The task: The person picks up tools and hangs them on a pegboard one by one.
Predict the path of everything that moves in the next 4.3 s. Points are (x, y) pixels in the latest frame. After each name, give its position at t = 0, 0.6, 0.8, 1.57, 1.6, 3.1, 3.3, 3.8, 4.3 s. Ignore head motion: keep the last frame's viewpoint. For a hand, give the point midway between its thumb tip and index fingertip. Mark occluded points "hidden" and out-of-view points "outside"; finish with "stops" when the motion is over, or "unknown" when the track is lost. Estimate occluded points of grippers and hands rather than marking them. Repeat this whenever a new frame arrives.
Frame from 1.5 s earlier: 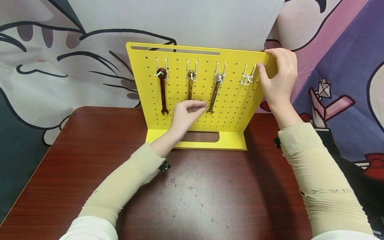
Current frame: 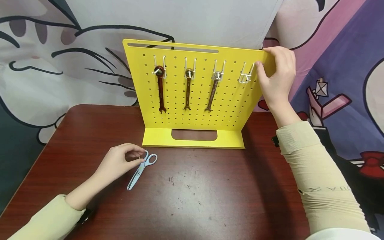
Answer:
light blue scissors: (142, 167) (142, 167) (142, 167) (144, 166) (144, 166) (160, 156) (165, 150) (179, 138) (196, 130)
left hand: (142, 157) (137, 171) (137, 171) (139, 173) (139, 173) (154, 161) (160, 155) (174, 143) (192, 134)

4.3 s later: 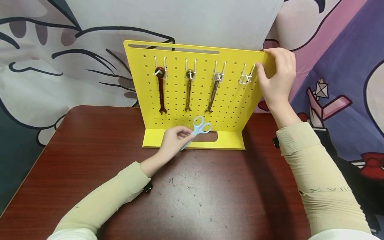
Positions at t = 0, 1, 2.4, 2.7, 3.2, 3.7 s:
light blue scissors: (196, 131) (229, 100) (234, 87) (234, 88) (243, 90) (243, 90)
left hand: (193, 135) (225, 106) (232, 92) (231, 92) (228, 95) (210, 106)

